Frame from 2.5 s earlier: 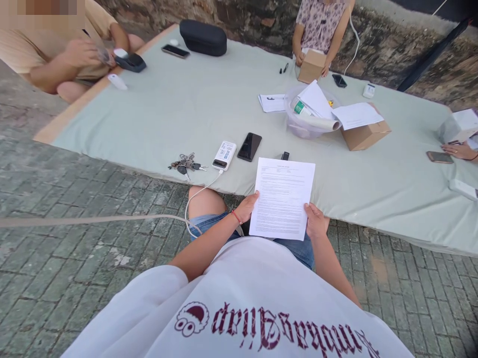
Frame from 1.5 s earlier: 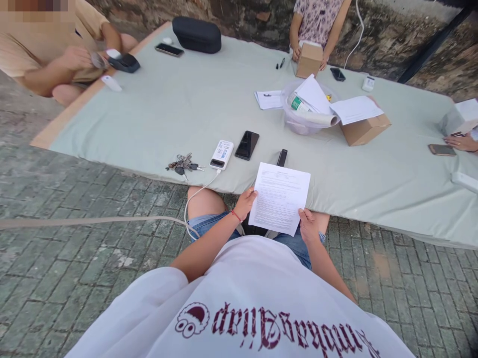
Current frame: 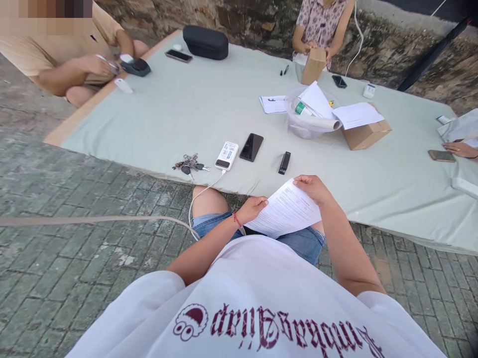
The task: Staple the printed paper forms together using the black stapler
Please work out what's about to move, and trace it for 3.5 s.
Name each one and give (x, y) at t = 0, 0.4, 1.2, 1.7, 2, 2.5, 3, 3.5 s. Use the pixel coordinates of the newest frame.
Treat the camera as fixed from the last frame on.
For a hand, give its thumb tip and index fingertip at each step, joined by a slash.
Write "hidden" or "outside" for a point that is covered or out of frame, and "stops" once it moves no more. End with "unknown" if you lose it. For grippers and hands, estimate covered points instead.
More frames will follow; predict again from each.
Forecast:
stack of printed paper forms: (285, 210) (285, 210) (283, 210) (273, 204) (273, 204) (274, 206) (274, 204) (275, 201)
left hand: (271, 202)/(267, 210) (269, 201)/(264, 209) (266, 202)/(265, 210) (256, 197)/(253, 205) (258, 198)/(254, 204) stops
right hand: (293, 183)/(293, 185) (292, 181)/(288, 186) (292, 182)/(289, 186) (301, 190)/(299, 193) (304, 188)/(305, 190) (300, 188)/(300, 189) stops

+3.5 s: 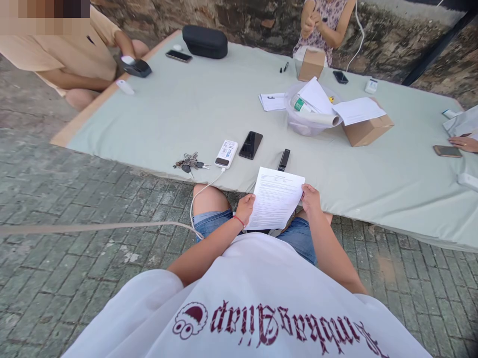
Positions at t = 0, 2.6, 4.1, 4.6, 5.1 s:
stack of printed paper forms: (275, 199) (289, 199) (280, 202) (267, 202) (261, 203)
left hand: (257, 195)/(257, 201) (270, 195)/(267, 201) (263, 198)/(258, 203) (251, 203)/(247, 210) (242, 204)/(241, 210)
right hand: (301, 184)/(301, 186) (324, 183)/(322, 183) (290, 146)/(290, 144) (302, 215)/(300, 216) (282, 208)/(280, 210)

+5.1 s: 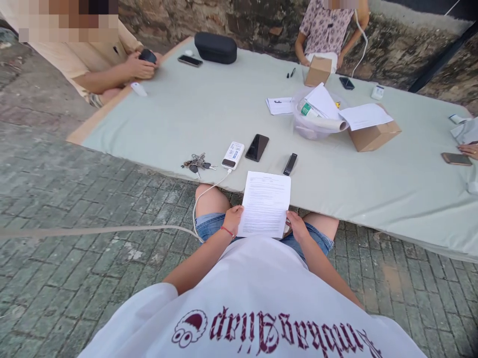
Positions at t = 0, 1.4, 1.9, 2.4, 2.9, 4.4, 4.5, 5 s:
stack of printed paper forms: (264, 205) (283, 194) (283, 194) (280, 193) (282, 197) (293, 197) (290, 199) (284, 201)
left hand: (246, 206)/(245, 211) (265, 207)/(266, 205) (261, 206)/(267, 207) (263, 205)/(266, 203) (263, 208)/(263, 205) (261, 203)/(265, 205) (259, 202)/(264, 205) (263, 205)/(267, 205)
right hand: (286, 211)/(283, 213) (301, 207)/(299, 203) (303, 206)/(302, 207) (345, 209)/(346, 209) (306, 210)/(306, 213) (310, 212)/(309, 208) (305, 213)/(304, 209) (299, 213)/(297, 210)

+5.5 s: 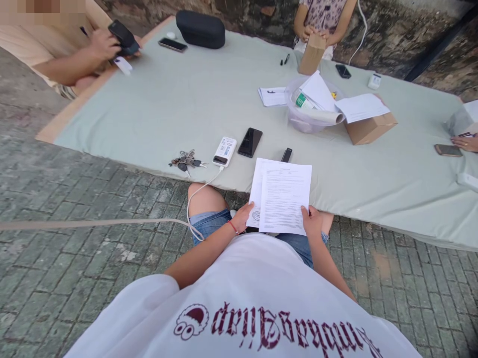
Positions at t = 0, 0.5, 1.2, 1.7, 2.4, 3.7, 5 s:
stack of printed paper forms: (280, 196) (275, 195) (274, 199) (288, 174) (294, 168) (277, 197) (281, 204)
left hand: (256, 202)/(259, 203) (256, 201)/(262, 203) (258, 209)/(260, 207) (263, 186)/(263, 176) (274, 176)/(272, 171) (259, 188)/(264, 190) (274, 195)/(271, 202)
right hand: (303, 206)/(306, 216) (294, 201)/(297, 210) unknown

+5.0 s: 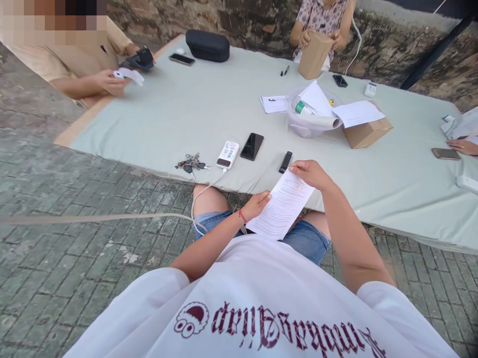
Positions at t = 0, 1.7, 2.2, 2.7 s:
right hand: (290, 168)/(289, 173) (293, 175)/(298, 175) (308, 175)/(306, 177) (310, 183)/(307, 186)

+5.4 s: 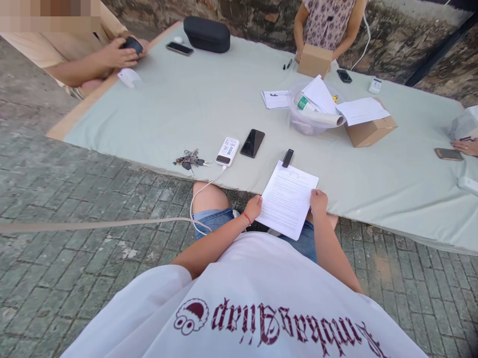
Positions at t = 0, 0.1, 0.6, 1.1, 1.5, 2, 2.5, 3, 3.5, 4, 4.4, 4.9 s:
stack of printed paper forms: (288, 199) (287, 199) (286, 202) (285, 203) (283, 205) (285, 204) (285, 206) (281, 209) (285, 197) (277, 197) stops
left hand: (261, 198)/(262, 203) (261, 198)/(261, 204) (262, 200)/(262, 206) (263, 201)/(264, 207) (262, 203)/(263, 209) (263, 203)/(263, 209) (260, 208)/(260, 214) (258, 212)/(257, 219) (260, 217)/(265, 218) (261, 214)/(262, 214) stops

